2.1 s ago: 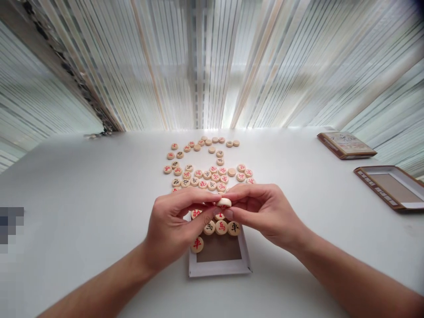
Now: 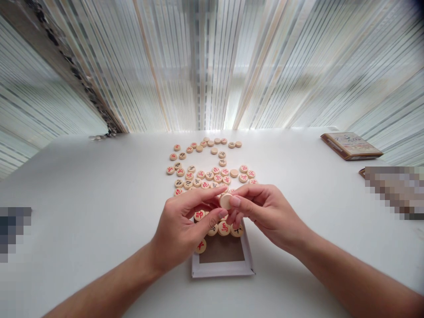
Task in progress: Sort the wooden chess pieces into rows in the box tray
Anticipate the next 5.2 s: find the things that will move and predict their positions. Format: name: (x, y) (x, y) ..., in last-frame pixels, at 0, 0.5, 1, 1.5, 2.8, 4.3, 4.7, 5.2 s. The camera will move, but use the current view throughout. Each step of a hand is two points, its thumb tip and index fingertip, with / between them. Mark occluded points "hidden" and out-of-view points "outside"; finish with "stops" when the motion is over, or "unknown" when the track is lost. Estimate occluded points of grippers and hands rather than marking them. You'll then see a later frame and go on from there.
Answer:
left hand: (225, 211)/(228, 189) (226, 212)/(238, 197) (228, 214)/(243, 204) (225, 214)/(235, 200) (220, 207)/(225, 207) (199, 189)/(209, 183) (198, 185)/(206, 181) (194, 180)/(200, 179)
right hand: (227, 203)/(225, 209) (222, 228)/(224, 210) (227, 212)/(230, 218) (230, 203)/(228, 217) (220, 224)/(218, 199) (203, 252)/(201, 256) (235, 192)/(236, 197) (249, 171)/(245, 173)

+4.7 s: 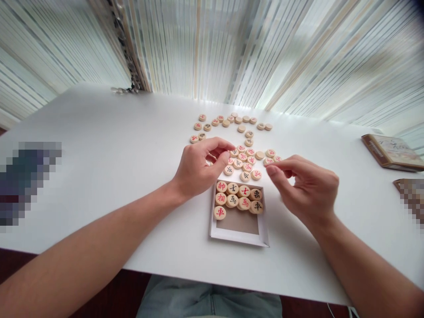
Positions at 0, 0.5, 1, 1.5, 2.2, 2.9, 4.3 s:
left hand: (228, 155)/(236, 152) (224, 150)/(228, 150) (219, 149)/(222, 149) (223, 153)/(227, 152) (224, 151)/(227, 151) (224, 152)/(228, 152) (223, 155)/(227, 157)
right hand: (266, 169)/(264, 174) (282, 153)/(275, 154) (275, 154)/(268, 157) (275, 157)/(268, 161) (277, 154)/(273, 159) (276, 154)/(272, 162) (275, 155)/(272, 163)

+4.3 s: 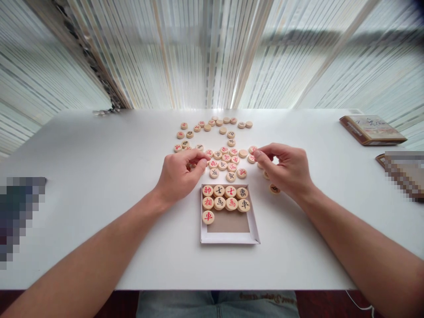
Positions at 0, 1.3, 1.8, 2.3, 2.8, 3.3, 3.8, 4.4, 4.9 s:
wooden chess piece with black character: (231, 135) (231, 135) (231, 135) (231, 135) (229, 136) (227, 165) (231, 176) (236, 177) (238, 179)
left hand: (205, 161)/(210, 162) (189, 148)/(192, 147) (187, 147)/(190, 145) (190, 149)/(193, 148) (191, 150)/(195, 149) (220, 163)/(223, 162) (233, 177)/(239, 176) (237, 183)/(242, 177) (237, 184)/(247, 176)
right hand: (254, 153)/(253, 161) (257, 150)/(252, 154) (257, 149)/(252, 153) (248, 137)/(246, 140) (227, 137)/(234, 137) (226, 170)/(220, 164) (232, 183)/(231, 174) (234, 189)/(237, 175) (231, 192)/(239, 177)

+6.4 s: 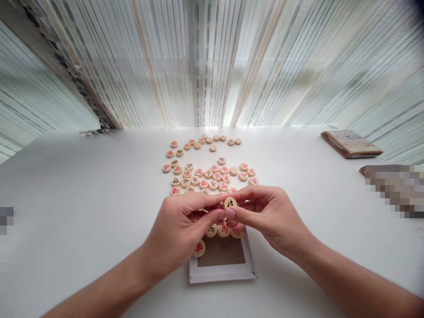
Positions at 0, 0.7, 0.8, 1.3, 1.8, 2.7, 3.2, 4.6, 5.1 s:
left hand: (227, 211)/(237, 196) (226, 210)/(233, 193) (227, 208)/(234, 193) (227, 215)/(244, 202) (232, 223)/(246, 207) (223, 209)/(235, 200) (227, 214)/(233, 196) (225, 201)/(242, 193) (229, 214)/(238, 189)
right hand: (223, 227)/(223, 202) (227, 212)/(219, 201) (226, 218)/(219, 200) (225, 232)/(234, 214) (224, 228)/(231, 218) (230, 210)/(225, 200) (231, 206)/(227, 194) (226, 220)/(230, 204) (225, 217)/(226, 206)

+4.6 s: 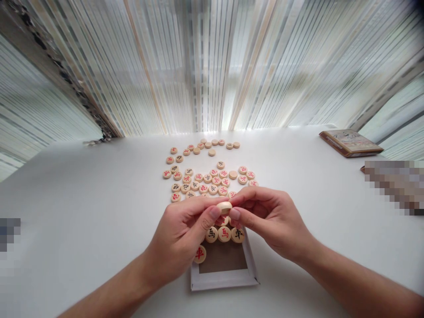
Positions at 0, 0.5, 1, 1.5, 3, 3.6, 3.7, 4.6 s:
wooden chess piece with black character: (225, 208) (225, 208) (227, 211) (229, 214) (225, 217) (230, 229) (223, 247) (216, 251)
left hand: (223, 207)/(240, 198) (228, 219)/(236, 194) (229, 227)/(251, 212) (229, 224)/(242, 204) (232, 213)/(251, 214) (209, 199)/(219, 191) (200, 192)/(211, 188) (203, 194)/(212, 194)
right hand: (225, 226)/(228, 209) (223, 223)/(225, 211) (223, 228)/(234, 230) (227, 222)/(228, 224) (227, 225)/(219, 210) (225, 240)/(226, 229) (222, 254)/(221, 248) (214, 257)/(216, 262)

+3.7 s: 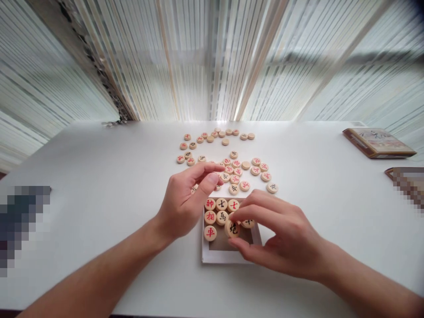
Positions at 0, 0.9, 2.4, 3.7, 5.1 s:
wooden chess piece with black character: (232, 229) (223, 233) stops
wooden chess piece with black character: (190, 171) (190, 171) (190, 171) (188, 172) (240, 195)
left hand: (217, 174)/(226, 172) (219, 177)/(227, 179) (183, 151)/(187, 149) (191, 174)/(195, 172) (246, 192)/(234, 194)
right hand: (233, 233)/(233, 228) (224, 236)/(225, 241) (263, 164)/(260, 169) (261, 166)/(260, 173) (242, 197)/(243, 206)

